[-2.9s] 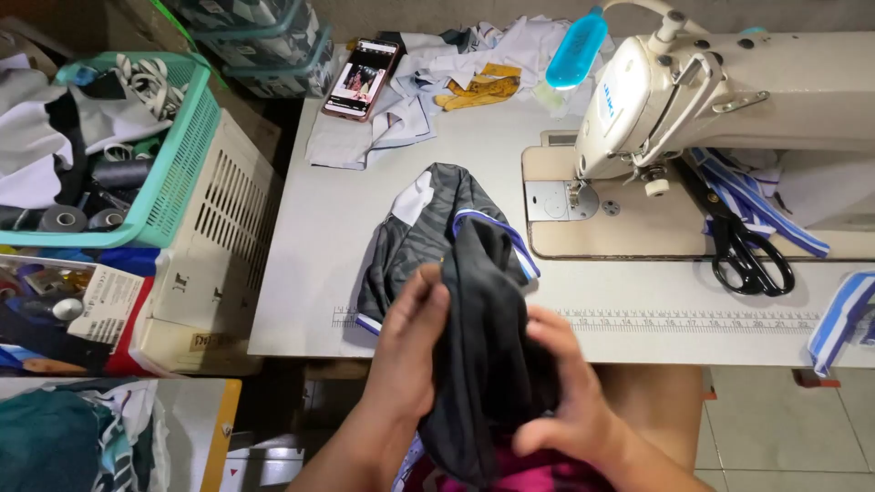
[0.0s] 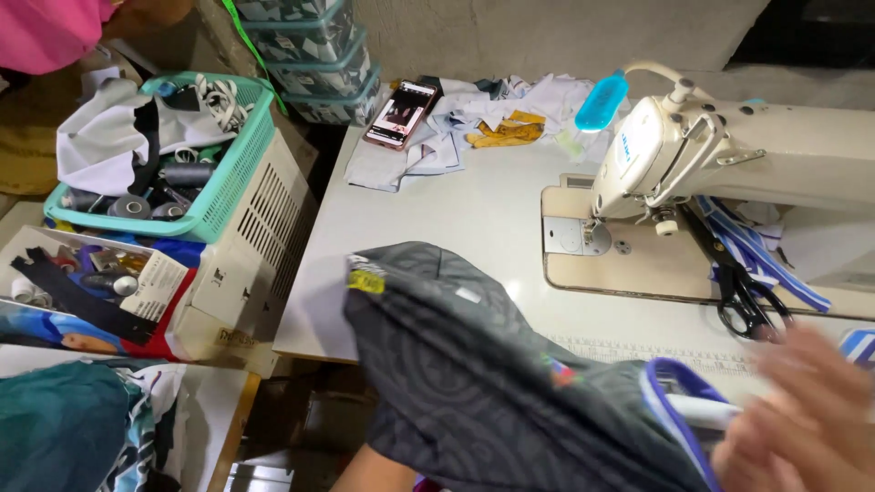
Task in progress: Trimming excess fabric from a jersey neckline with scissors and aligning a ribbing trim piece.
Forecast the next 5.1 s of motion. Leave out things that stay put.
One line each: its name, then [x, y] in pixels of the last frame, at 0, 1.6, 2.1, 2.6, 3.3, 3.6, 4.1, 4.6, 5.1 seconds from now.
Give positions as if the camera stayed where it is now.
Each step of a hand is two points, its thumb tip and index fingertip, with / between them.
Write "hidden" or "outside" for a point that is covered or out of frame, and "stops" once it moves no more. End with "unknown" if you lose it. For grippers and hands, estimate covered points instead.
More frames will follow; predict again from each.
gray V-neck jersey: [499, 383] [565, 333] [556, 295] [479, 439] [520, 339] [522, 342] [576, 350] [539, 334] [532, 318]

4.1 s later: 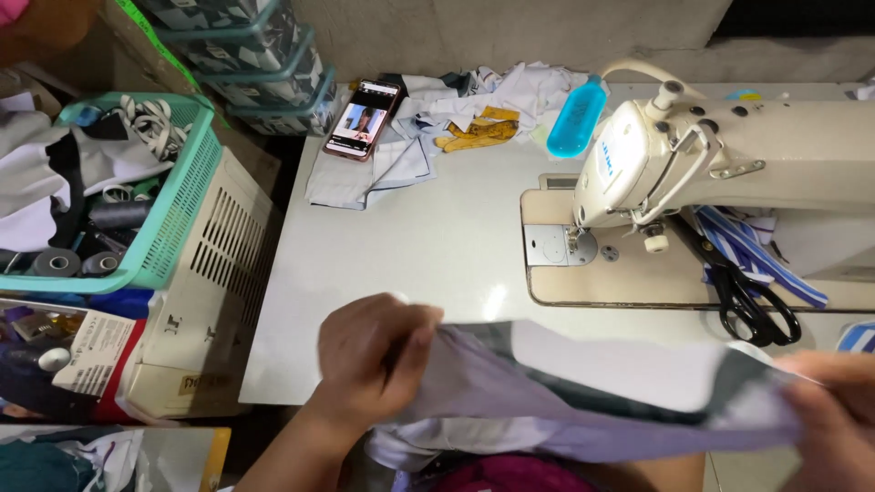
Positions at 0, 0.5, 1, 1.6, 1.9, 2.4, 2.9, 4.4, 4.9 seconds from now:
gray V-neck jersey: [561, 403] [526, 350] [519, 332] [522, 335] [499, 328] [460, 304] [445, 309] stops
left hand: [428, 320]/[434, 313] [456, 229]/[442, 233] [472, 200]/[463, 197] [448, 335]/[421, 285] [433, 303]/[407, 251] [431, 228]/[445, 191] [464, 269]/[453, 220] unknown
right hand: [793, 368]/[785, 362] [621, 257]/[631, 257] [613, 251]/[631, 244] [628, 278]/[628, 265] [576, 339]/[592, 287] [537, 372]/[580, 315] [560, 376]/[599, 320] [578, 378]/[607, 323] [833, 338]/[831, 320]

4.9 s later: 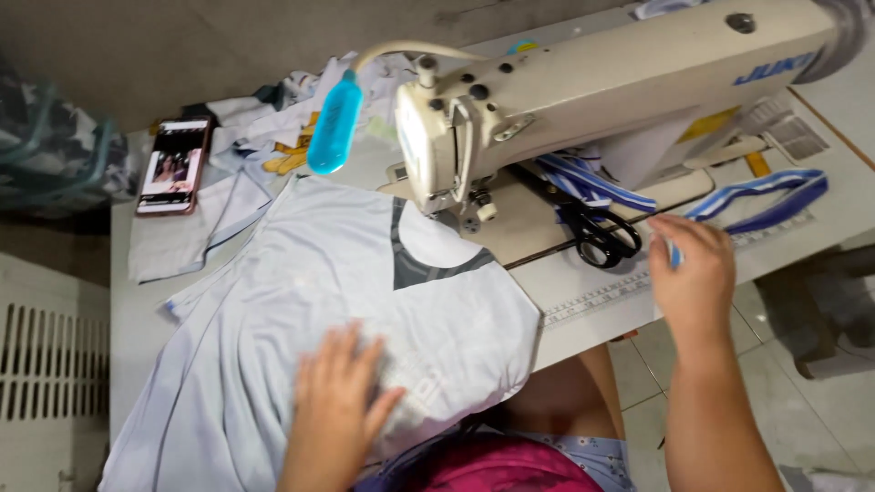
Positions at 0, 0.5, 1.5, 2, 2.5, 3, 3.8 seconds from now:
blue striped ribbing trim: [752, 198] [744, 213] [501, 421] [508, 390] [560, 360] [466, 432] [488, 423]
left hand: [406, 396]/[380, 343] [366, 374]/[328, 323] [456, 413]/[471, 399] [470, 425]/[475, 416] [485, 432]/[480, 427] [489, 440]/[506, 413] [484, 477]/[485, 453]
right hand: [656, 236]/[650, 222] [709, 252]/[721, 250] [544, 396]/[540, 381] [516, 450]/[505, 350] [647, 294]/[634, 281] [528, 481]/[457, 415] [534, 408]/[514, 405]

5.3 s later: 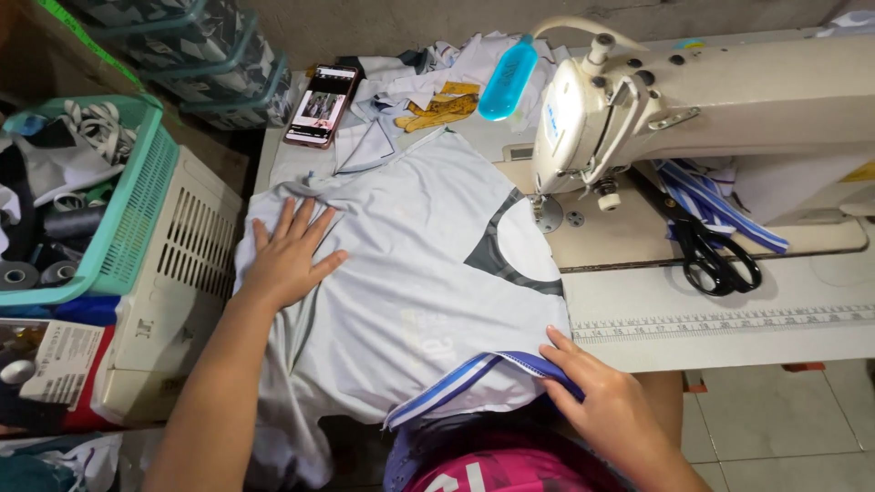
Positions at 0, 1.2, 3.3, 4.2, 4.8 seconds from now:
gray V-neck jersey: [396, 280] [396, 296] [416, 257] [389, 282] [384, 273]
blue striped ribbing trim: [485, 372] [529, 397] outside outside outside
black tailor scissors: [697, 243] [697, 243] [697, 243] [703, 262] [728, 337]
left hand: [344, 252]/[331, 209] [404, 187]/[391, 175] [497, 183]/[479, 155] [484, 202]/[475, 198] [560, 278]/[566, 280]
right hand: [548, 386]/[543, 348] [555, 344]/[564, 344] outside [719, 300]/[731, 282] [779, 409]/[765, 369]

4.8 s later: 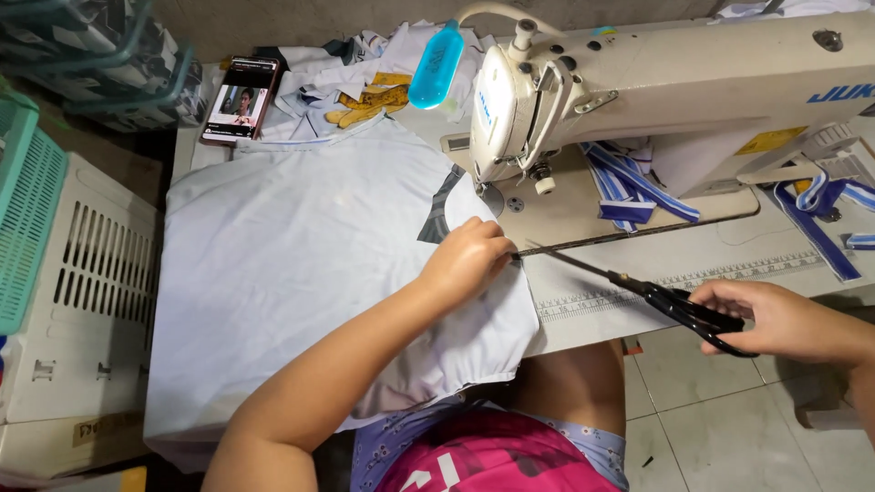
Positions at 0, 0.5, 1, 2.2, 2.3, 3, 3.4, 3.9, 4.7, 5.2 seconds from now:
black tailor scissors: [656, 294] [648, 289] [628, 277] [614, 269] [613, 269] [591, 272] [591, 272] [585, 274] [568, 272] [556, 272]
right hand: [702, 352]/[688, 318] [705, 346]/[689, 302] [690, 320]/[673, 282] [672, 296]/[657, 270] [674, 294]/[658, 272] [646, 305]/[632, 277] [648, 299]/[633, 281] [635, 315]/[627, 289] [612, 308]/[606, 287] [596, 308]/[594, 287]

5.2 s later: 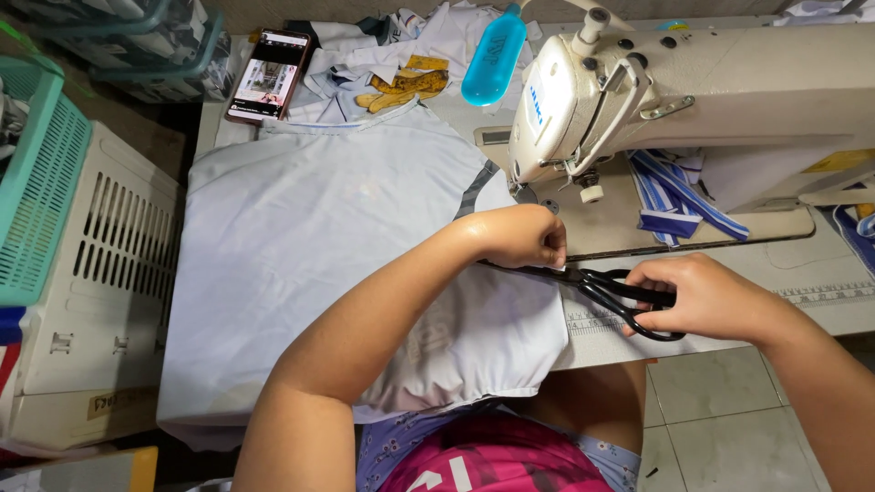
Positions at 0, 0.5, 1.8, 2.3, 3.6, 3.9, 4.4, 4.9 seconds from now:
gray V-neck jersey: [355, 260] [357, 258] [359, 254] [359, 254] [386, 275] [385, 276] [396, 276] [375, 265]
black tailor scissors: [591, 282] [582, 280] [554, 274] [546, 272] [530, 266] [532, 266] [578, 282] [591, 353]
left hand: [556, 262]/[557, 268] [559, 263]/[557, 265] [558, 256]/[557, 262] [561, 254]/[560, 260] [568, 255]/[558, 250] [567, 254]/[558, 250] [529, 226]/[521, 229] [336, 205]/[339, 170]
right hand: [634, 326]/[633, 303] [634, 316]/[625, 297] [605, 316]/[597, 292] [587, 317]/[591, 290] [565, 307]/[581, 286] [570, 300]/[581, 283] [635, 333]/[630, 300] [602, 422]/[591, 376]

